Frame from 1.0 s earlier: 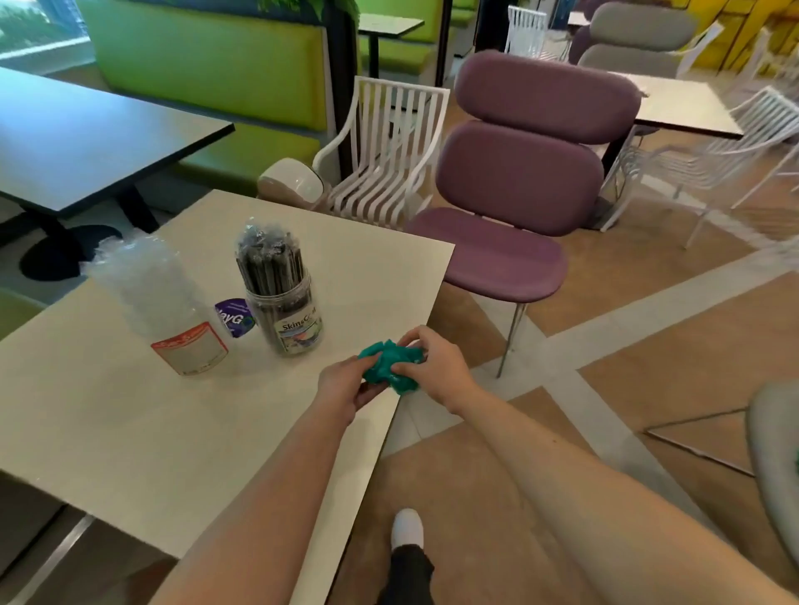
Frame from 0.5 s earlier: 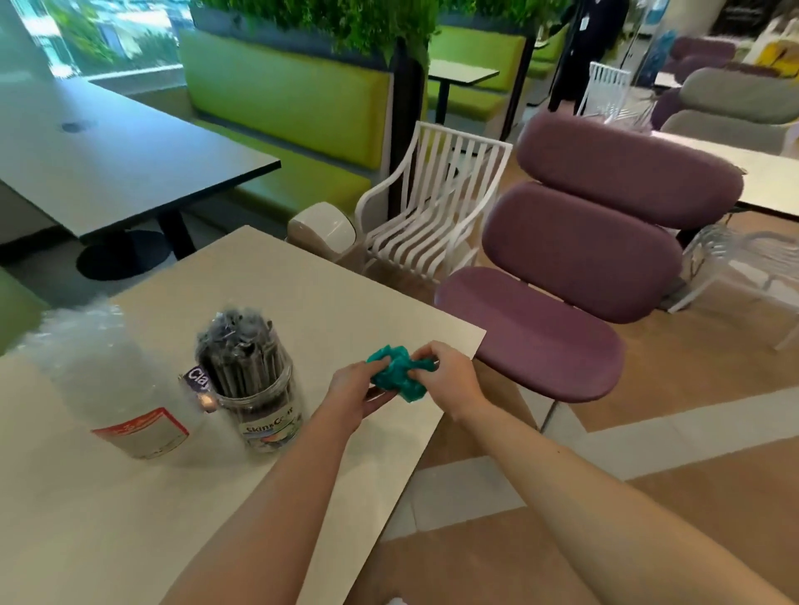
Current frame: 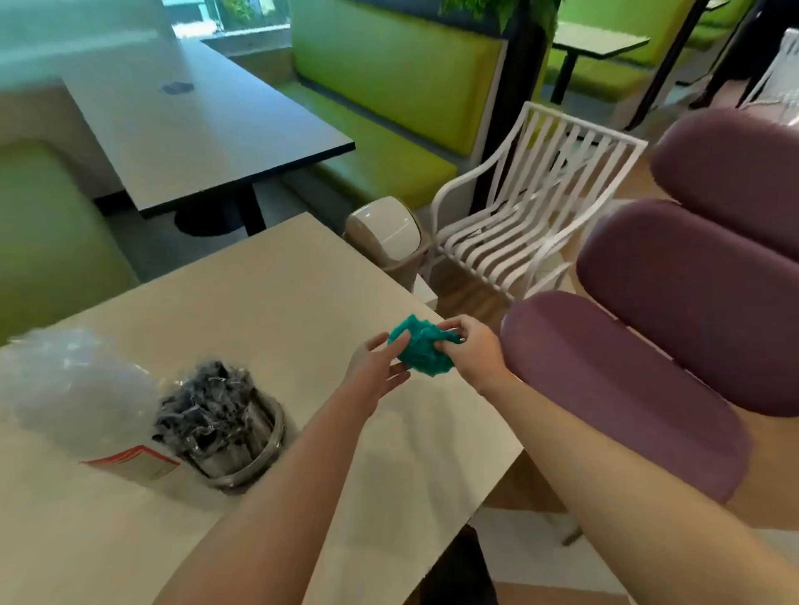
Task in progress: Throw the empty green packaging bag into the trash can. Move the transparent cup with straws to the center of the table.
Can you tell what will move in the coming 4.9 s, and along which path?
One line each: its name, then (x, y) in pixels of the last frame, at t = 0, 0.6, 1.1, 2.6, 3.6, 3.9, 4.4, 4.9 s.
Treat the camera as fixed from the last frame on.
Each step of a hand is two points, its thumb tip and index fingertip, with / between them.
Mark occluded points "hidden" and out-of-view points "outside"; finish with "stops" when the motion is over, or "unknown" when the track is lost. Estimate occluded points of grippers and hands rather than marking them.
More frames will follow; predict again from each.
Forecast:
crumpled green packaging bag: (424, 346) (409, 248) (395, 231) hidden hidden hidden hidden hidden
white swing lid of trash can: (386, 228) (386, 228) (377, 212) (389, 228) stops
clear jar of black wrapped straws: (222, 427) (222, 427) (222, 427) (222, 427) (240, 430) (249, 407) (248, 304) (229, 253)
left hand: (409, 336)/(392, 336) (401, 241)/(387, 249) (378, 234)/(355, 232) (362, 345)/(359, 348) (276, 445)/(187, 460) (285, 416)/(192, 416) (279, 297)/(228, 292) (246, 244)/(194, 242)
right hand: (441, 338)/(439, 326) (421, 242)/(416, 235) (405, 225)/(399, 221) (386, 346)/(377, 347) (279, 404)/(276, 384) (284, 380)/(287, 380) (275, 284)/(269, 278) (248, 234)/(248, 227)

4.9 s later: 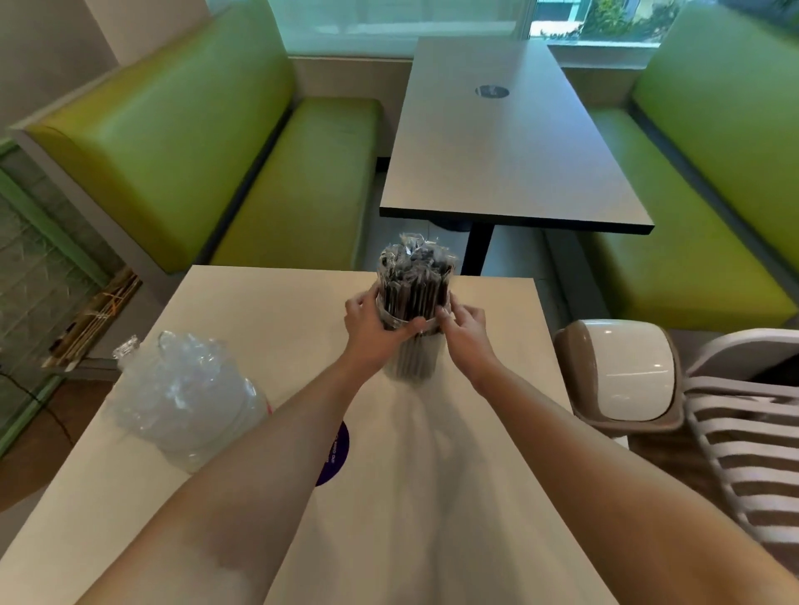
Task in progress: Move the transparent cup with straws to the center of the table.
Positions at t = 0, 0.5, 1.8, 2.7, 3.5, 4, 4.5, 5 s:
clear jar of black wrapped straws: (413, 308) (422, 265) stops
transparent cup of clear wrapped straws: (190, 402) (190, 402) (190, 402) (201, 406) (209, 324) (232, 269) (250, 244) (256, 240)
left hand: (429, 321)/(388, 282) (431, 270)/(409, 248) (326, 388)/(328, 379) (208, 460)/(155, 430) (226, 349)/(185, 302) (236, 284)/(213, 248) (251, 256)/(223, 234) (259, 252)/(225, 229)
right hand: (442, 305)/(450, 291) (434, 261)/(444, 254) (355, 399)/(359, 388) (235, 404)/(250, 373) (233, 328)/(234, 311) (254, 267)/(271, 259) (272, 245)/(288, 241) (277, 239)/(287, 238)

